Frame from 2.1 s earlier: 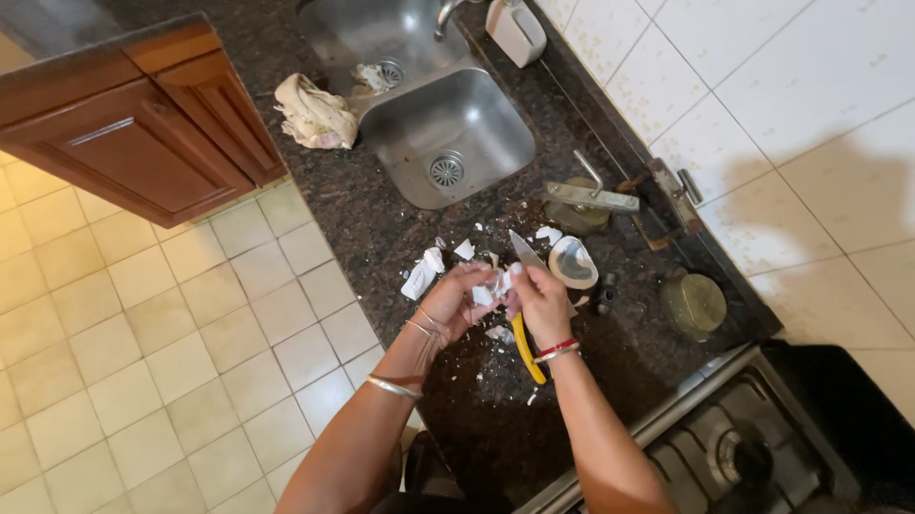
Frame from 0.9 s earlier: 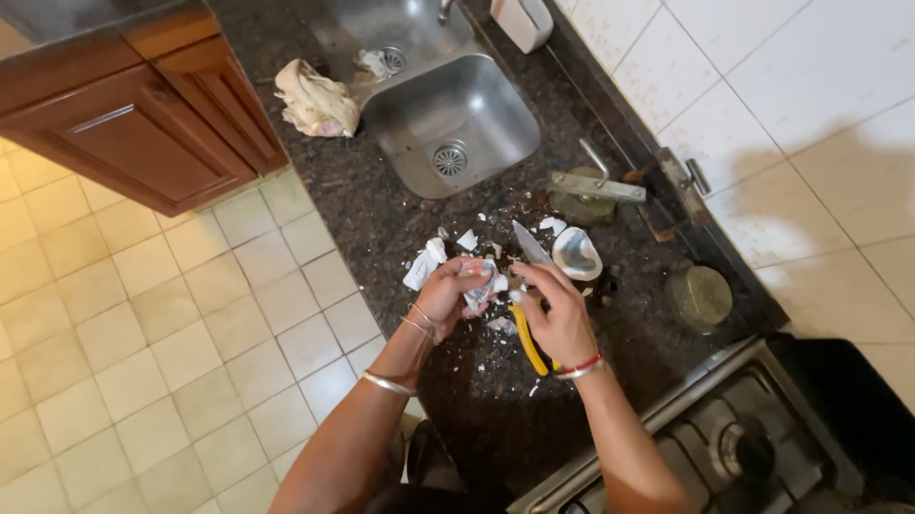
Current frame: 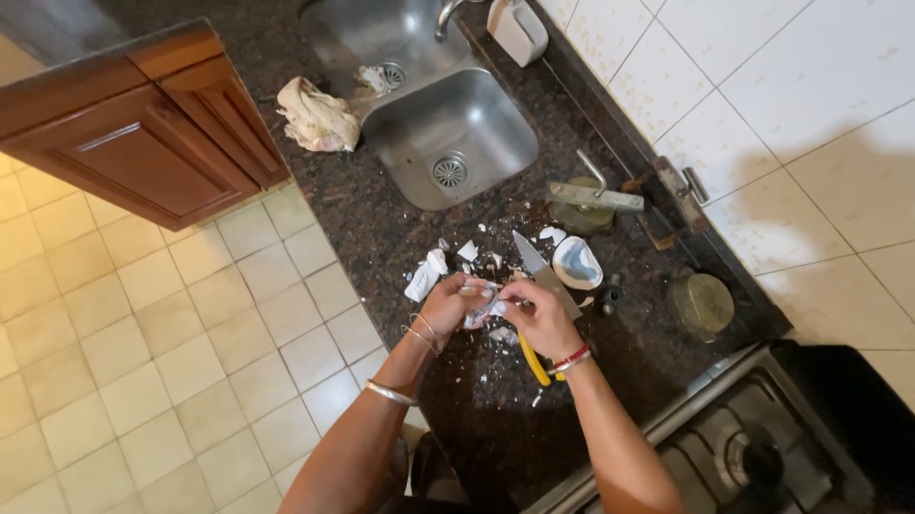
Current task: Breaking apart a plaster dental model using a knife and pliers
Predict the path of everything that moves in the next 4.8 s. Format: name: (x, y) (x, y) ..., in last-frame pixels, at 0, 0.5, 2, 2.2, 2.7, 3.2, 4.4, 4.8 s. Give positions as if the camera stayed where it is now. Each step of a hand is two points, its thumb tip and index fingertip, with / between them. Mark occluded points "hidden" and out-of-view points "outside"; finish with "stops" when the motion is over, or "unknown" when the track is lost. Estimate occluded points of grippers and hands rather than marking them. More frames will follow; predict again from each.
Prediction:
white and pink plaster dental model: (483, 301) (490, 299) (472, 293) (470, 291) (468, 282) (462, 272) (460, 278) (463, 285)
yellow-handled pliers: (530, 351) (530, 351) (530, 351) (530, 322) (530, 342) (507, 327) (492, 329) (497, 332)
left hand: (491, 293)/(485, 286) (497, 299)/(490, 289) (476, 278)/(466, 279) (472, 273)/(462, 280) (470, 261)/(463, 273) (464, 247)/(455, 259) (464, 265)/(456, 265) (471, 273)/(462, 271)
right hand: (500, 304)/(499, 295) (505, 295)/(506, 289) (550, 315)/(550, 309) (512, 349)/(537, 322) (528, 353)/(502, 324) (504, 340)/(506, 325) (491, 367)/(485, 311) (492, 366)/(494, 310)

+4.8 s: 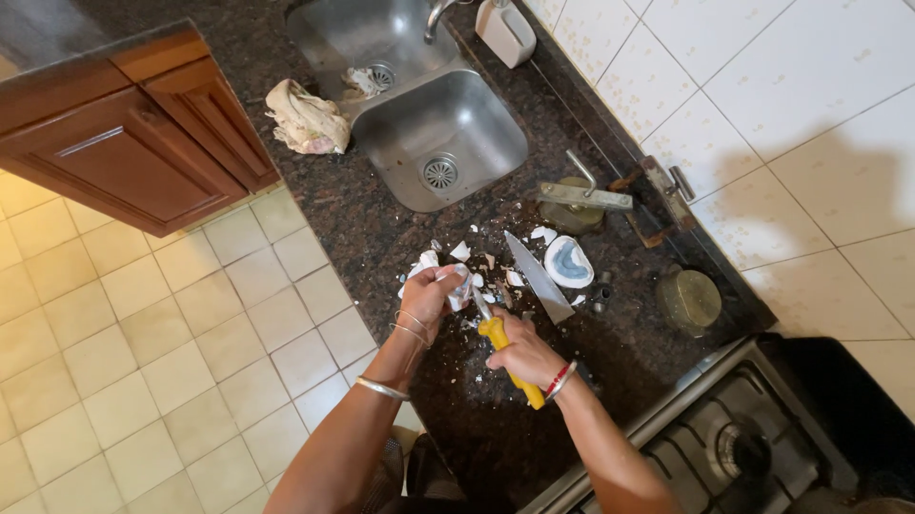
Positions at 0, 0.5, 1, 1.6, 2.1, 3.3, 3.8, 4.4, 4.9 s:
white and pink plaster dental model: (457, 286) (465, 290) (477, 307) (474, 296) (479, 292) (473, 291) (459, 301) stops
yellow-handled pliers: (495, 331) (497, 341) (503, 330) (517, 304) (523, 337) stops
large black-handled kitchen knife: (549, 296) (549, 296) (549, 296) (549, 296) (549, 296) (551, 301) (560, 314) (541, 360) (539, 366)
left hand: (465, 274)/(456, 272) (473, 277)/(465, 274) (480, 300)/(474, 295) (478, 274)/(489, 283) (460, 251)/(485, 280) (468, 280)/(467, 270) (453, 312)/(460, 279) stops
right hand: (488, 366)/(489, 310) (492, 371)/(479, 320) (491, 357)/(486, 326) (506, 334)/(519, 301) (496, 293)/(492, 281) (565, 361)/(578, 344) (580, 364)/(583, 333) (590, 412)/(564, 384) (592, 418)/(566, 399)

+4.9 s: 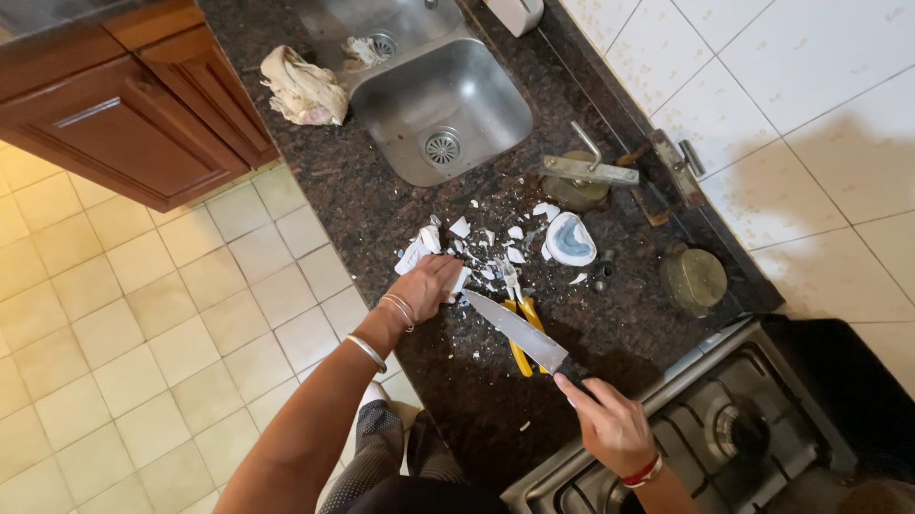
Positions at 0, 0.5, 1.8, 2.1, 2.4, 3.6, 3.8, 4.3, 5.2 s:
white and pink plaster dental model: (455, 283) (455, 284) (462, 273) (458, 266) (462, 259) (465, 265) (467, 254) stops
yellow-handled pliers: (520, 311) (520, 311) (520, 311) (520, 311) (520, 311) (513, 309) (515, 306) (517, 295) (503, 302)
large black-handled kitchen knife: (535, 343) (536, 334) (548, 329) (573, 299) (552, 281) (540, 276) stops
left hand: (447, 291)/(461, 261) (447, 290)/(461, 262) (455, 286)/(466, 255) (457, 258)/(458, 231) (465, 275)/(469, 237) (469, 256)/(463, 243) (474, 271)/(459, 254) (469, 248)/(462, 237) (464, 271)/(460, 231)
right hand: (588, 396)/(562, 377) (579, 383)/(563, 365) (592, 381)/(575, 359) (596, 360)/(588, 336) (554, 329)/(550, 308) (498, 341)/(521, 301) (506, 340)/(527, 299) (520, 308)/(521, 283) (511, 315)/(505, 294)

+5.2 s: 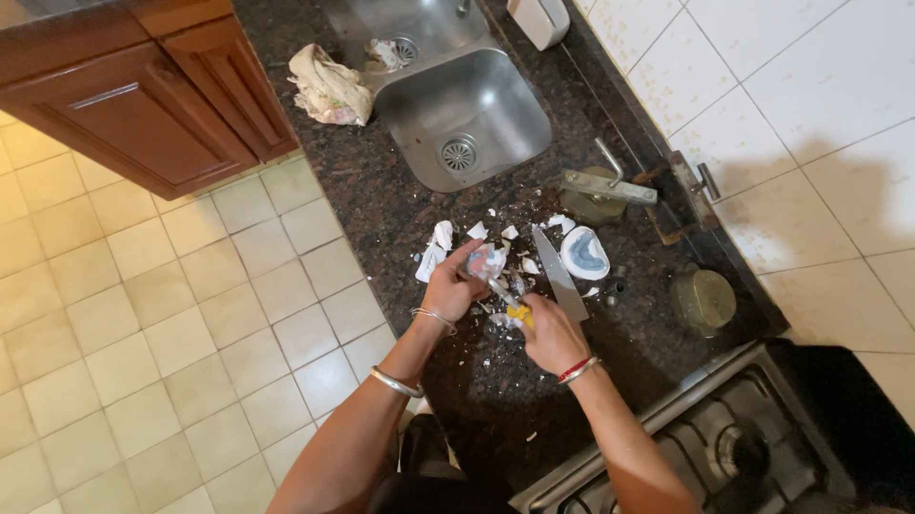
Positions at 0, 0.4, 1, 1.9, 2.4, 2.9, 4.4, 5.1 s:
left hand: (482, 280)/(480, 240) (484, 287)/(485, 253) (479, 281)/(481, 261) (484, 278)/(486, 257) (482, 277)/(485, 251) (484, 281)/(488, 247) (485, 279)/(490, 265) (492, 279)/(497, 266)
right hand: (525, 326)/(519, 305) (521, 338)/(520, 317) (519, 335)/(517, 311) (517, 336)/(516, 317) (537, 332)/(535, 303) (535, 333)/(533, 299) (535, 331)/(536, 312) (531, 330)/(533, 313)

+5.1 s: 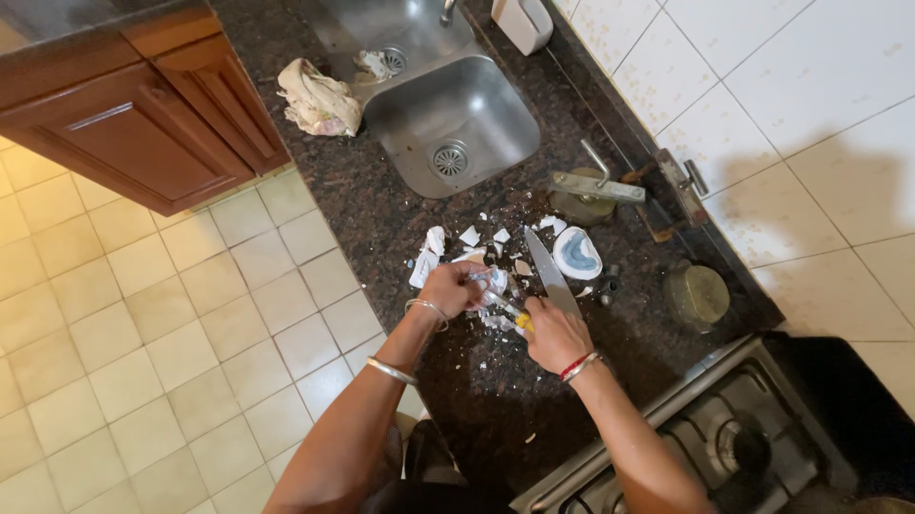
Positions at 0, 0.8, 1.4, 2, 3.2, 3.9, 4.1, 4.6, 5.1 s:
white and pink plaster dental model: (488, 283) (484, 286) (497, 289) (502, 291) (495, 294) (516, 289) (515, 283) (521, 286) (506, 281)
yellow-handled pliers: (523, 321) (534, 326) hidden hidden (573, 346) stops
left hand: (485, 283)/(491, 270) (485, 302)/(489, 286) (498, 294)/(500, 266) (501, 288)/(505, 268) (493, 272)/(501, 274) (499, 280)/(507, 273) (500, 288)/(505, 271) (505, 292)/(506, 274) (512, 286)/(512, 259)
right hand: (527, 332)/(528, 315) (531, 335)/(545, 324) (523, 293)/(519, 287) (509, 289)/(510, 290) (492, 311)/(490, 296) (514, 293)/(521, 285) (517, 294)/(522, 274) (518, 292)/(525, 280) (523, 286)/(519, 278)

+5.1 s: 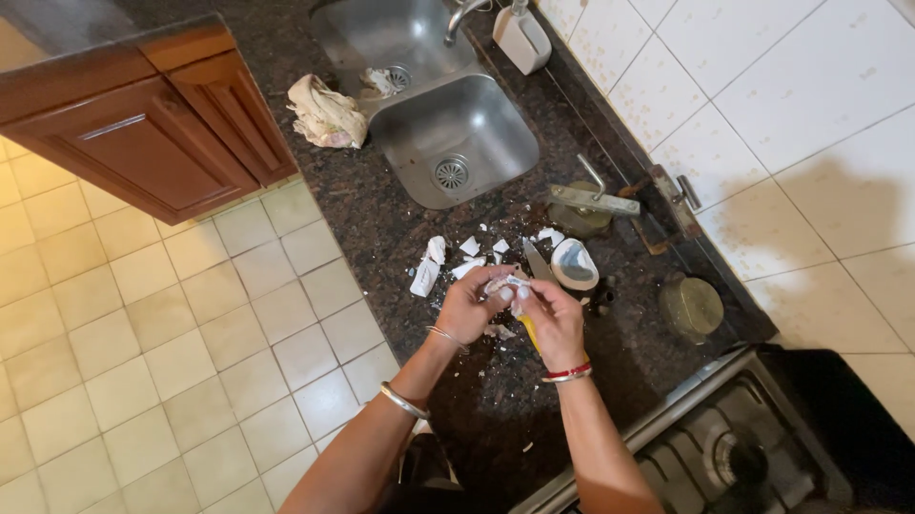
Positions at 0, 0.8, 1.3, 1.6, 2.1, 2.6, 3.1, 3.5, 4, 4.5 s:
white and pink plaster dental model: (506, 287) (488, 289) (487, 283) (487, 286) (481, 298) (484, 304) (484, 302) (485, 302) (488, 305) (485, 293)
left hand: (512, 292)/(512, 265) (487, 292)/(489, 276) (488, 285)/(492, 270) (489, 292)/(495, 284) (484, 307)/(490, 302) (479, 312)/(484, 312) (484, 309)/(487, 303) (483, 311)/(489, 305) (484, 304)/(485, 295) (485, 299)/(494, 285)
right hand: (523, 292)/(518, 284) (528, 338)/(539, 309) (541, 331)/(532, 299) (539, 336)/(527, 304) (534, 338)/(527, 318) (531, 347)/(521, 326) (529, 345)/(519, 325) (528, 347)/(520, 325) (526, 346)/(522, 323) (530, 338)/(523, 311)

